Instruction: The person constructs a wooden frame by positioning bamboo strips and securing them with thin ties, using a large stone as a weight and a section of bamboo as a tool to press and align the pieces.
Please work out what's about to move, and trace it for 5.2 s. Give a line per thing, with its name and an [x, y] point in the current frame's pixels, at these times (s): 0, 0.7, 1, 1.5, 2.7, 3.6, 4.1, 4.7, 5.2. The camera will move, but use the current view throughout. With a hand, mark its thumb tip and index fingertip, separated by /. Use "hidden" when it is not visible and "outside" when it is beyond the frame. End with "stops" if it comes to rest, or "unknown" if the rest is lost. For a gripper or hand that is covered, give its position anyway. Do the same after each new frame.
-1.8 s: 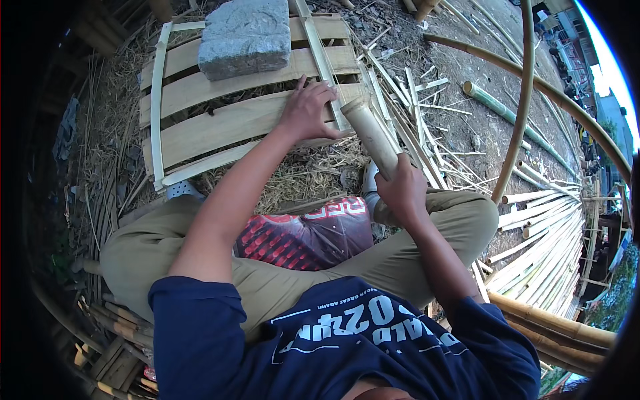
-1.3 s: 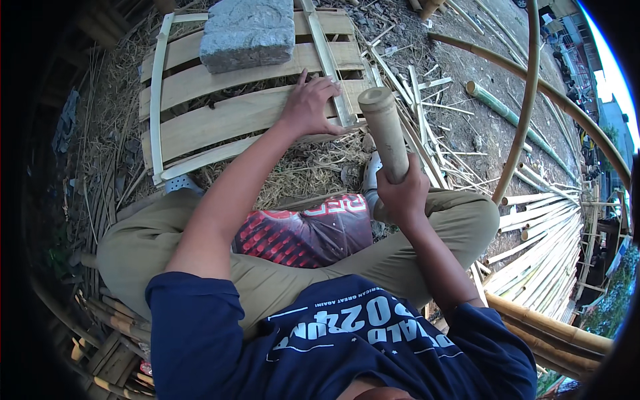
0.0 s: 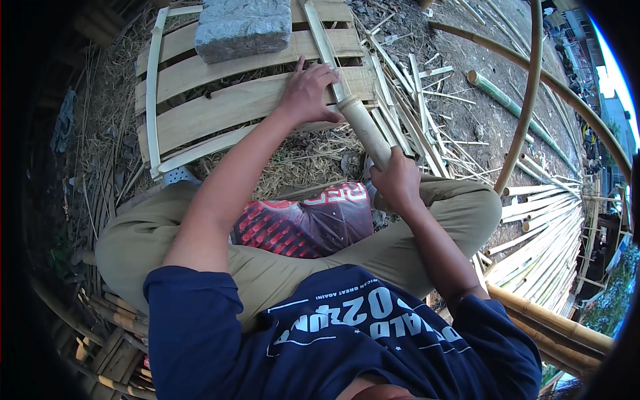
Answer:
short thick bamboo tube: [369, 135] [384, 134] [369, 134] [388, 125] [408, 101] [394, 104] [393, 105] [366, 121] [370, 127]
left hand: [337, 116]/[337, 81] [337, 122]/[337, 84] [341, 124]/[338, 84] [342, 123]/[337, 84] [311, 116]/[335, 76] [334, 122]/[321, 62] [338, 122]/[327, 67] [341, 121]/[332, 68] [325, 120]/[332, 65]
right hand: [376, 168]/[394, 159] [376, 167]/[394, 156] [378, 169]/[395, 158] [379, 161]/[397, 154] [396, 133]/[403, 133] [385, 139]/[396, 139] [384, 140]/[395, 137] [376, 159]/[387, 147] [378, 163]/[395, 153]

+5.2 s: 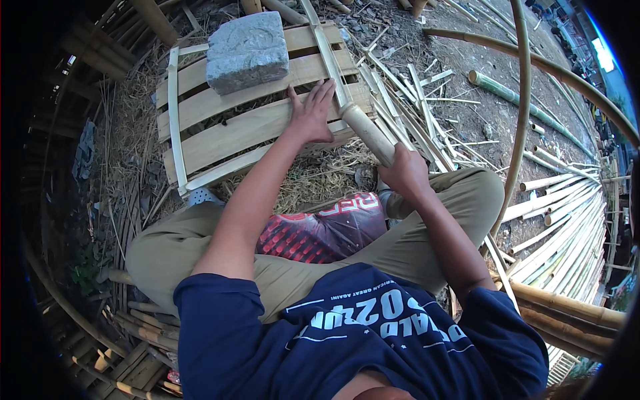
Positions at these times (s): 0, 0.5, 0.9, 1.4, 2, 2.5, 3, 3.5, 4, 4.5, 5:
short thick bamboo tube: [371, 137] [375, 140] [374, 121] [363, 148] [370, 149] [402, 120] [395, 126] [386, 141] [385, 144] [391, 139] [380, 135]
left hand: [332, 137]/[331, 85] [329, 135]/[343, 88] [330, 136]/[340, 88] [334, 136]/[347, 88] [332, 133]/[346, 85] [328, 134]/[342, 86] [331, 135]/[343, 86] [330, 134]/[342, 85] [331, 137]/[344, 89] [331, 134]/[344, 86] [330, 132]/[341, 84]
right hand: [382, 169]/[398, 159] [385, 165]/[401, 156] [378, 158]/[395, 150] [376, 176]/[391, 171] [375, 178]/[393, 171] [382, 155]/[402, 153] [383, 161]/[402, 157] [382, 177]/[400, 170] [376, 175]/[394, 168] [379, 171]/[394, 164] [383, 172]/[401, 160]

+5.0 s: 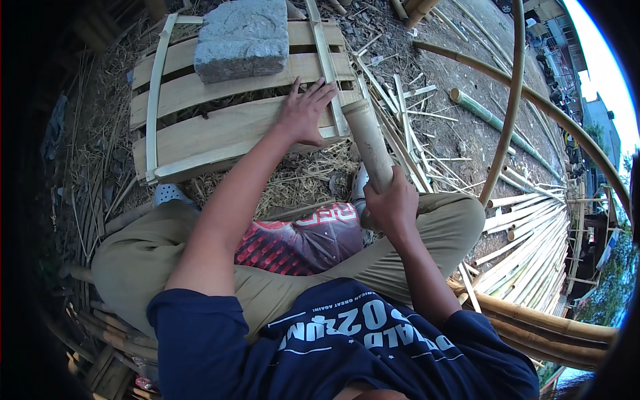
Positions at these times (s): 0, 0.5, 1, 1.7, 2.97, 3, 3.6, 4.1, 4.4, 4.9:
short thick bamboo tube: [371, 146] [363, 152] [372, 146] [377, 144] [393, 142] [399, 140] [366, 151] [362, 154] [370, 151] [364, 154]

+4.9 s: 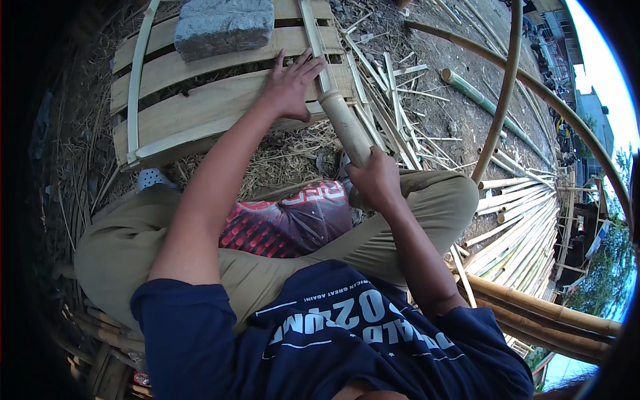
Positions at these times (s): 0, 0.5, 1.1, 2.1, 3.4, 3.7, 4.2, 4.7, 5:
short thick bamboo tube: [348, 130] [380, 116] [362, 122] [342, 134] [352, 131] [345, 130] [404, 75] [409, 36] [414, 37]
left hand: [302, 115]/[323, 62] [295, 117]/[317, 63] [300, 113]/[321, 60] [301, 114]/[322, 61] [300, 117]/[321, 62] [300, 115]/[320, 61] [293, 116]/[314, 63] [287, 118]/[297, 69] [314, 122]/[302, 67]
right hand: [355, 163]/[372, 158] [356, 155]/[370, 150] [347, 161]/[364, 160] [345, 167]/[362, 164] [348, 172]/[362, 168] [345, 165]/[360, 161] [377, 119]/[386, 116] [381, 71]/[389, 76] [386, 72]/[389, 75]

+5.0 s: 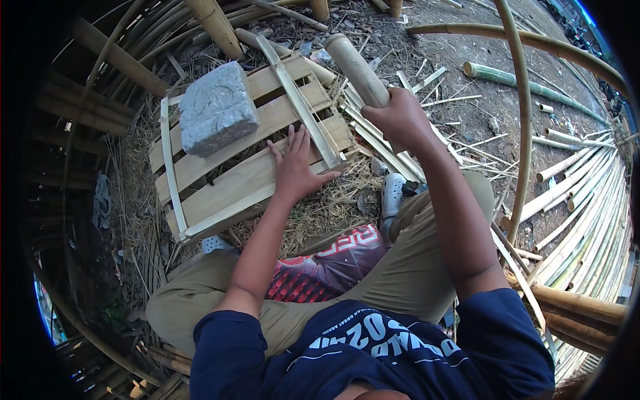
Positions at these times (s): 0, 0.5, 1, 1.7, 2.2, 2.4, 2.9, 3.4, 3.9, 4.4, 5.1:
short thick bamboo tube: [359, 73] [363, 73] [379, 138] [368, 160] [360, 176] stops
gray stone block: [218, 108] [218, 108] [218, 108] [218, 108] [218, 108] [218, 108] [220, 107] [214, 112] [208, 116] [209, 112] [458, 111]
left hand: [331, 176]/[303, 129] [305, 176]/[304, 128] [307, 184]/[305, 135] [168, 191]/[206, 206] [154, 201]/[188, 191] [140, 204]/[169, 191] [112, 191]/[128, 170] [108, 187]/[123, 162] [113, 185]/[129, 159] [132, 174]/[150, 153] [150, 183]/[167, 164]
right hand: [365, 114]/[378, 111] [367, 109]/[379, 110] [373, 151]/[384, 145] [409, 60]/[378, 209] unknown

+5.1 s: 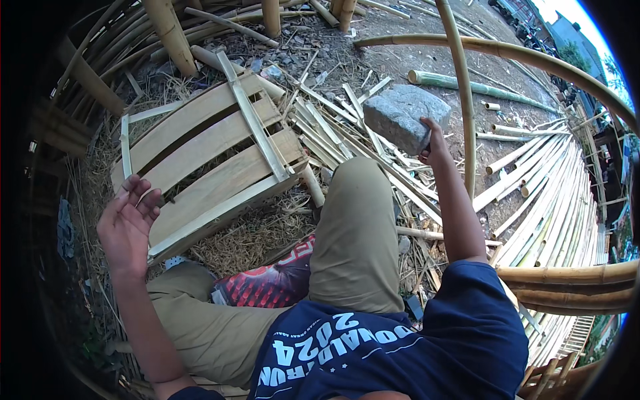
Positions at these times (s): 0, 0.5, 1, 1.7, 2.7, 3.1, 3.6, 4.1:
gray stone block: [405, 117] [399, 141] [384, 135] [379, 154] stops
rectangular bamboo strip frame: [190, 162] [190, 162] [190, 162] [193, 151] [193, 153] [184, 154] [178, 150] [172, 145]
left hand: [122, 194]/[137, 176] [179, 181]/[194, 174] [193, 190]/[199, 182] [153, 214]/[128, 200] [146, 236]/[144, 223] [135, 237]/[127, 218] [107, 218]/[115, 224] [90, 220]/[98, 215]
right hand: [423, 116]/[419, 132] [411, 141]/[400, 152] [391, 132]/[386, 149] [275, 167]/[305, 156] [299, 188]/[280, 151] [291, 167]/[279, 153] [285, 139]/[281, 108] [282, 120]/[280, 95]

